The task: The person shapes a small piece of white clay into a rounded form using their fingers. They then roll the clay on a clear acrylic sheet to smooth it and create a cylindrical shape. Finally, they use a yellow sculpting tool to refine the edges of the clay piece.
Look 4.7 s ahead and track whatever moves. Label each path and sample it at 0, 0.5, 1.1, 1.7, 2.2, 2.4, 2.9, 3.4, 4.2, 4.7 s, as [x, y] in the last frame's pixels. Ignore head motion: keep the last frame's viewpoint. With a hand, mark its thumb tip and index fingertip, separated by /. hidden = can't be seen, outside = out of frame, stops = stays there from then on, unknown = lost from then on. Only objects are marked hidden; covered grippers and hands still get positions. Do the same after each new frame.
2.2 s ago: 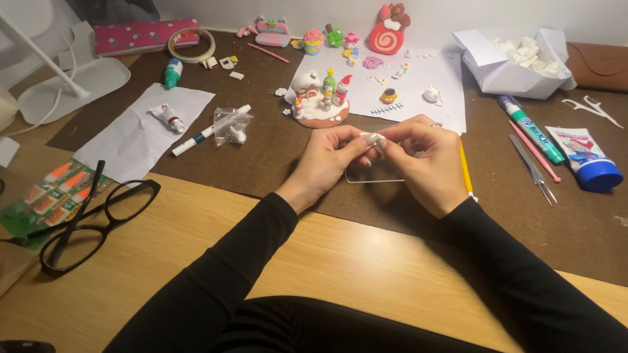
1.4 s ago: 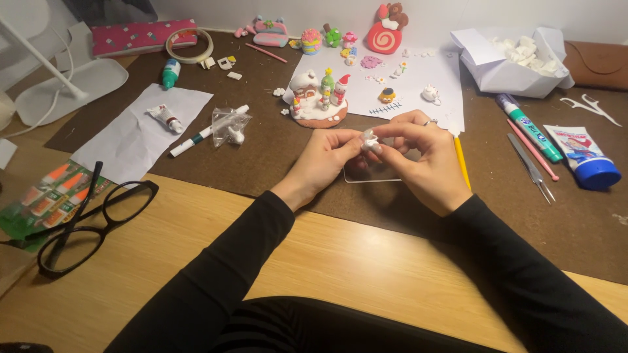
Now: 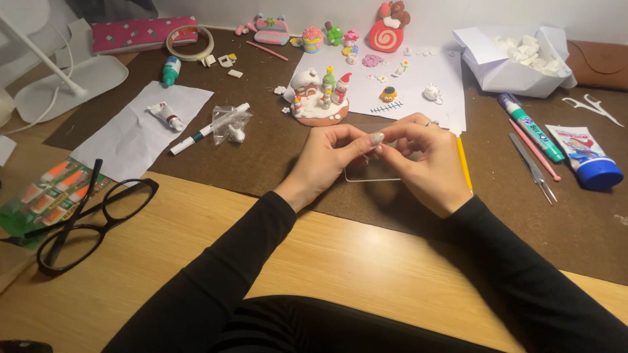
small piece of white clay: [376, 145] [379, 133] [373, 142] [374, 139] [372, 142] [377, 144] [374, 147] [373, 148] [368, 151] [371, 154]
left hand: [381, 137]/[378, 143] [364, 132]/[364, 135] [371, 130]/[376, 146] [369, 137]/[372, 140] [369, 138]/[377, 151] [377, 137]/[380, 156] [373, 137]/[378, 152] [373, 144]/[373, 142] [375, 134]/[382, 146] [375, 143]/[379, 152]
right hand: [376, 149]/[377, 137] [396, 135]/[396, 129] [377, 149]/[377, 132] [385, 141]/[384, 136] [377, 150]/[376, 137] [380, 149]/[379, 136] [381, 149]/[378, 142] [377, 154]/[374, 142] [364, 159]/[362, 133] [370, 156]/[361, 142]

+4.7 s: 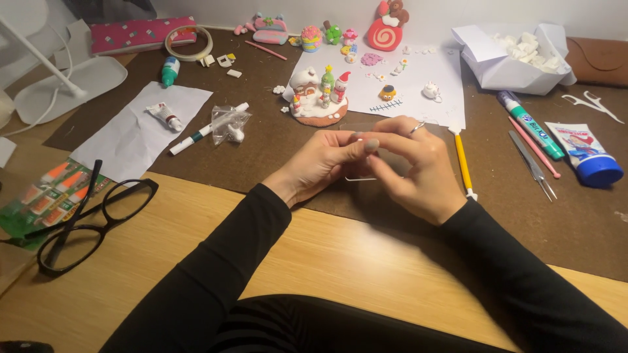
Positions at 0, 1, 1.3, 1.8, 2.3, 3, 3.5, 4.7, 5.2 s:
small piece of white clay: [371, 153] [370, 152] [372, 153] [371, 148] [372, 151] [370, 146] [372, 137] [364, 138] [356, 137]
left hand: [375, 141]/[379, 150] [382, 139]/[385, 153] [385, 142]/[389, 151] [380, 135]/[387, 149] [378, 139]/[386, 158] [376, 135]/[381, 147] [368, 125]/[391, 149] [367, 130]/[373, 139] [371, 142]/[364, 134]
right hand: [370, 155]/[360, 141] [370, 155]/[367, 142] [374, 152]/[367, 140] [373, 151]/[369, 139] [374, 151]/[371, 146] [371, 153]/[366, 137] [377, 143]/[372, 128] [390, 132]/[385, 132] [390, 132]/[384, 131]

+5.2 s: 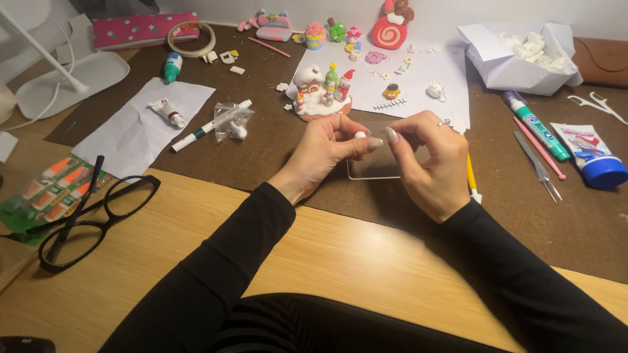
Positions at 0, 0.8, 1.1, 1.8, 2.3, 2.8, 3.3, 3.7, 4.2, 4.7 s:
left hand: [375, 141]/[368, 132] [370, 124]/[370, 137] [378, 144]/[385, 130] [376, 137]/[381, 132] [380, 141]/[367, 148] [378, 141]/[381, 140] [361, 115]/[373, 142] [359, 121]/[374, 127] [372, 128]/[379, 126] [362, 115]/[362, 147]

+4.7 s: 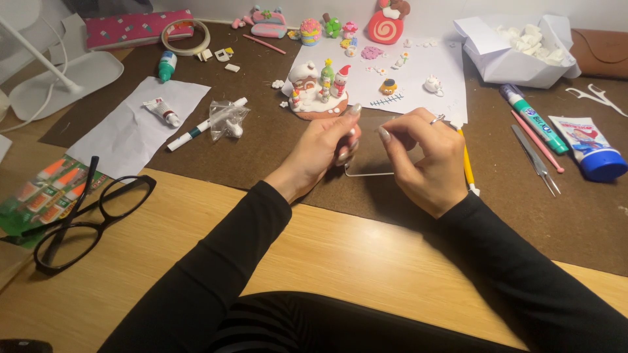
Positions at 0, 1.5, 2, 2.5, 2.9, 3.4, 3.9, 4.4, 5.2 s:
small piece of white clay: hidden [361, 126] [360, 128] [374, 146] [377, 145] [370, 142] [374, 131] [372, 135] [372, 121]
left hand: [358, 110]/[358, 143] [363, 120]/[375, 130] [363, 115]/[370, 134] [378, 137]/[380, 142] [379, 137]/[382, 144] [377, 136]/[378, 149] [373, 124]/[381, 136] [371, 124]/[376, 137] [362, 109]/[376, 127]
right hand: [387, 130]/[381, 130] [387, 134]/[381, 132] [385, 135]/[380, 133] [376, 149]/[371, 122] [377, 146]/[373, 136] [370, 151]/[368, 133] [370, 142]/[368, 120] [374, 135]/[376, 129] [393, 118]/[386, 113]

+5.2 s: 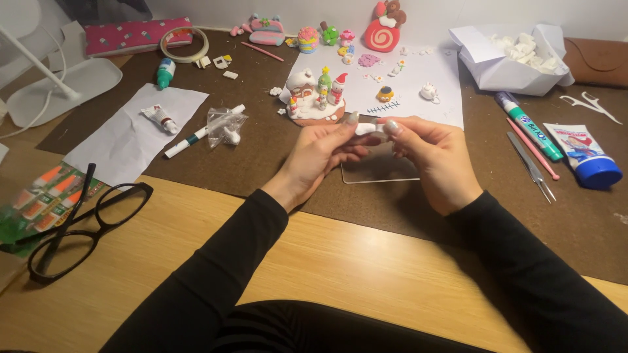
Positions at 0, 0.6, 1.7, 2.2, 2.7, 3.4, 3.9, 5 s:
small piece of white clay: [368, 128] [374, 132] [370, 138] [371, 142] [374, 138] [379, 136] [373, 133] [373, 139]
left hand: [358, 117]/[372, 134] [369, 129]/[373, 137] [370, 131]/[377, 139] [372, 134]/[375, 141] [369, 130]/[375, 162] [375, 131]/[373, 164] [355, 119]/[354, 148] [367, 127]/[369, 148]
right hand: [389, 126]/[382, 121] [381, 129]/[380, 120] [372, 149]/[381, 120] [374, 148]/[385, 118] [382, 129]/[370, 161] [382, 133]/[375, 162] [397, 123]/[392, 150] [384, 131]/[381, 142]

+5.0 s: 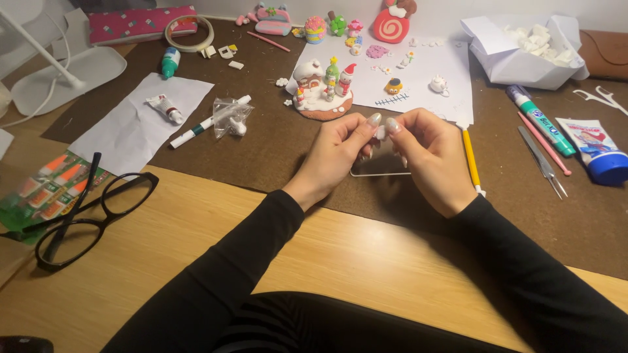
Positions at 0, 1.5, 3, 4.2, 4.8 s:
small piece of white clay: [381, 131] [380, 127] [382, 127] [382, 118] [385, 128]
left hand: [376, 119]/[377, 140] [369, 108]/[373, 140] [379, 114]/[387, 152] [358, 109]/[366, 133] [383, 122]/[386, 147]
right hand: [392, 123]/[389, 134] [397, 116]/[389, 138] [386, 129]/[388, 141] [409, 112]/[404, 126] [388, 129]/[386, 143]

